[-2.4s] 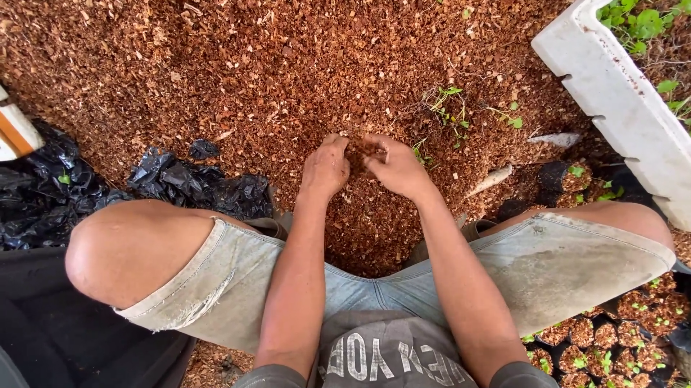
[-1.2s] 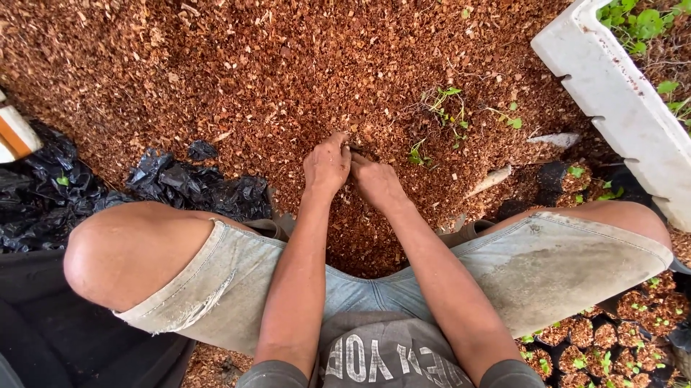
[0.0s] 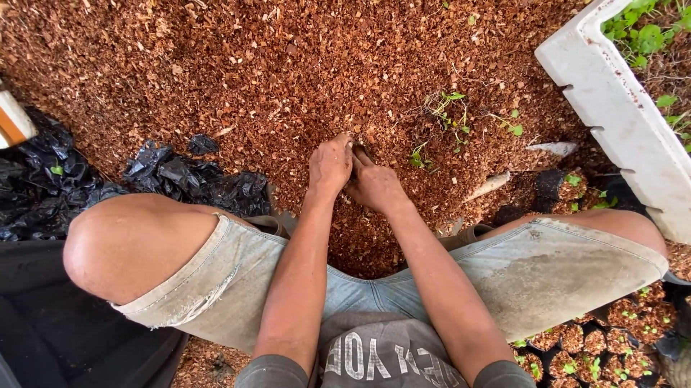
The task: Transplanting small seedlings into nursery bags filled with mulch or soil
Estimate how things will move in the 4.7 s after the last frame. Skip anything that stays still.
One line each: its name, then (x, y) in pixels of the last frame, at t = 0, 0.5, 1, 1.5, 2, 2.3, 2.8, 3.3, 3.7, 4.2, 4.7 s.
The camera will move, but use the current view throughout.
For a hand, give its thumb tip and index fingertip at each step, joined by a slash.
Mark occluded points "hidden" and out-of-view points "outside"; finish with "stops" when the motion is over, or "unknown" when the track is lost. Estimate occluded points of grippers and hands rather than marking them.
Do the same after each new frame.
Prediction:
small green seedling: (417, 160) (417, 160) (417, 160) (417, 160) (417, 160) (414, 153) (417, 161) (417, 156) (416, 160) (407, 158) (400, 137)
left hand: (346, 150)/(350, 148) (348, 146)/(353, 143) (349, 149)/(353, 145) (345, 151)/(347, 154) (349, 153)/(349, 150) (350, 151)/(350, 148) (356, 143)/(359, 137) (356, 146)/(359, 140) (356, 146)/(359, 140) (382, 146)/(385, 121) (389, 148)/(386, 142)
right hand: (356, 188)/(352, 162) (366, 176)/(358, 175) (370, 179)/(366, 171) (361, 180)/(358, 159) (428, 165)/(424, 150) (425, 161)/(419, 151) (438, 133)/(431, 121) (425, 161)/(420, 146) (430, 151)/(421, 145) (416, 137)/(413, 128) (405, 137)/(401, 132)

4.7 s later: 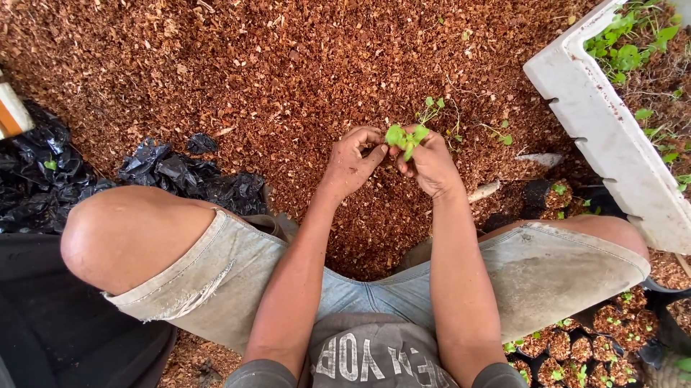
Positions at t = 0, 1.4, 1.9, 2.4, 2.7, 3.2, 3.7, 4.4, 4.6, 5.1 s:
small green seedling: (395, 138) (356, 130) (349, 131) (319, 121) (346, 136) (356, 162) (363, 154) (357, 156) stops
leafy green seedling: (413, 138) (401, 132) (389, 137) (418, 119) (462, 101) (428, 112) stops
left hand: (384, 148)/(382, 142) (366, 142)/(367, 129) (367, 138)/(364, 132) (340, 121)/(338, 119) (352, 144)/(353, 140) (351, 168)/(357, 159) (351, 162)/(354, 162) stops
right hand: (400, 139)/(396, 134) (386, 143)/(386, 146) (378, 147)/(379, 146) (414, 125)/(411, 123) (463, 117)/(475, 108) (367, 168)/(358, 159) (376, 165)/(365, 159) (384, 204)/(382, 192) (382, 173)/(378, 160) (381, 170)/(370, 161)

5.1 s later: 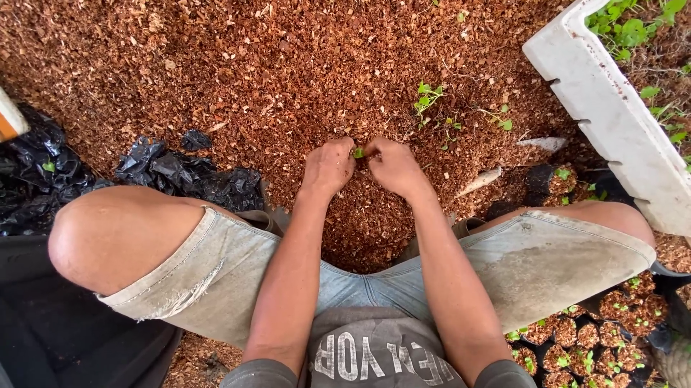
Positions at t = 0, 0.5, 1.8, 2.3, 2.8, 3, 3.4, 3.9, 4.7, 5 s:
small black nursery bag: (361, 161) (362, 162) (345, 153) (363, 162) (361, 162) stops
left hand: (347, 159)/(349, 155) (347, 158)/(352, 159) (353, 167)/(355, 171) (348, 158)/(352, 160) stops
right hand: (378, 164)/(367, 155) (382, 167)/(380, 161) (367, 130)/(357, 136) (376, 160)/(376, 155) (375, 205)/(374, 197) (362, 200)/(364, 193) (366, 165)/(363, 159) (369, 159)/(364, 150) (366, 171)/(365, 162) (366, 171)/(364, 162)

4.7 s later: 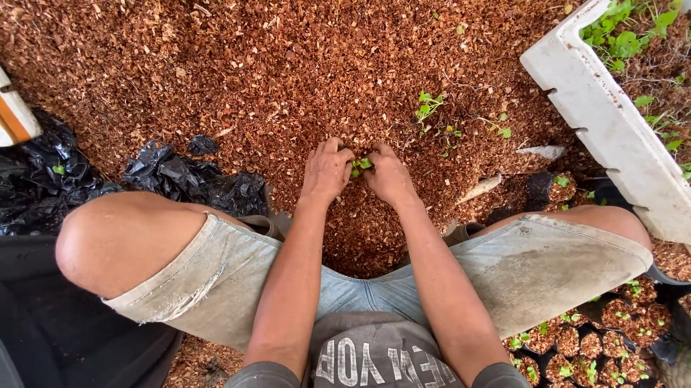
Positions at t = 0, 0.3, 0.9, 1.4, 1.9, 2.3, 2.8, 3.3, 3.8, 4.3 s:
small green seedling: (361, 165) (361, 164) (354, 158) (356, 159) (348, 153) (359, 164) (356, 159) (354, 154) (356, 166) (356, 163)
right hand: (368, 174)/(367, 165) (368, 173)/(366, 165) (367, 168)/(365, 159) (364, 168)/(365, 161) (372, 165)/(369, 158) (374, 164)/(369, 155) (370, 161)/(363, 151) (370, 166)/(366, 158) stops

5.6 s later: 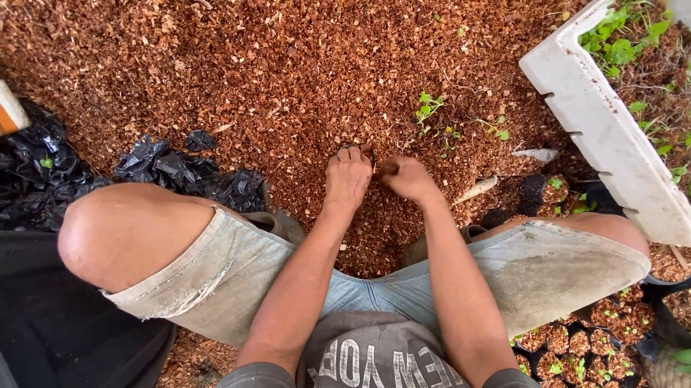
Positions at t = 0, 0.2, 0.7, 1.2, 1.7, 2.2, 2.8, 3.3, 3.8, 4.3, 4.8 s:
small black nursery bag: (355, 154) (351, 155) (349, 157) (371, 169) (367, 169) stops
small green seedling: hidden hidden hidden hidden (358, 155) (356, 151) (366, 170) stops
left hand: (352, 168)/(357, 165) (357, 172)/(361, 171) (365, 180)/(366, 180) (354, 167)/(363, 167) (356, 163)/(367, 158) (356, 159)/(364, 153) (338, 152)/(345, 145) (346, 165)/(354, 161) (346, 168)/(356, 157) (352, 177)/(354, 155) (352, 173)/(359, 148)
right hand: (381, 184)/(384, 172) (393, 159)/(388, 143) (368, 154)/(354, 149) (373, 179)/(378, 168) (360, 211)/(362, 202) (375, 174)/(371, 162) (382, 167)/(376, 160) (378, 167)/(374, 159) (380, 176)/(375, 167) (375, 183)/(373, 173) (374, 181)/(376, 171)

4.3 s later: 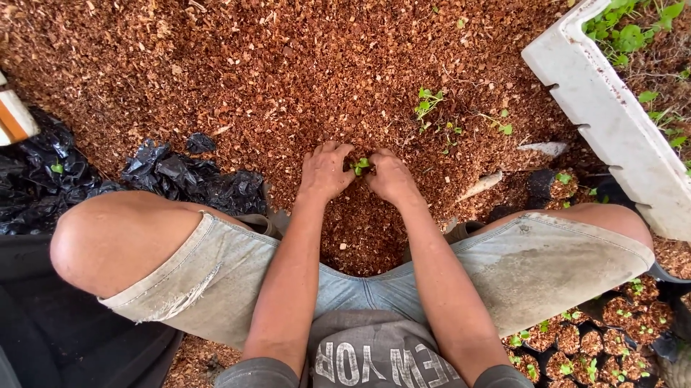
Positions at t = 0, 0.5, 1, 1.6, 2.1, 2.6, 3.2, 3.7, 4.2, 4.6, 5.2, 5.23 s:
right hand: (371, 178)/(369, 168) (370, 176)/(372, 166) (369, 169)/(366, 155) (371, 172)/(368, 161) (372, 168)/(368, 155) (372, 172)/(370, 166) (363, 178)/(369, 162) (364, 174)/(369, 161) (365, 172)/(367, 158) (366, 169)/(365, 154) stops

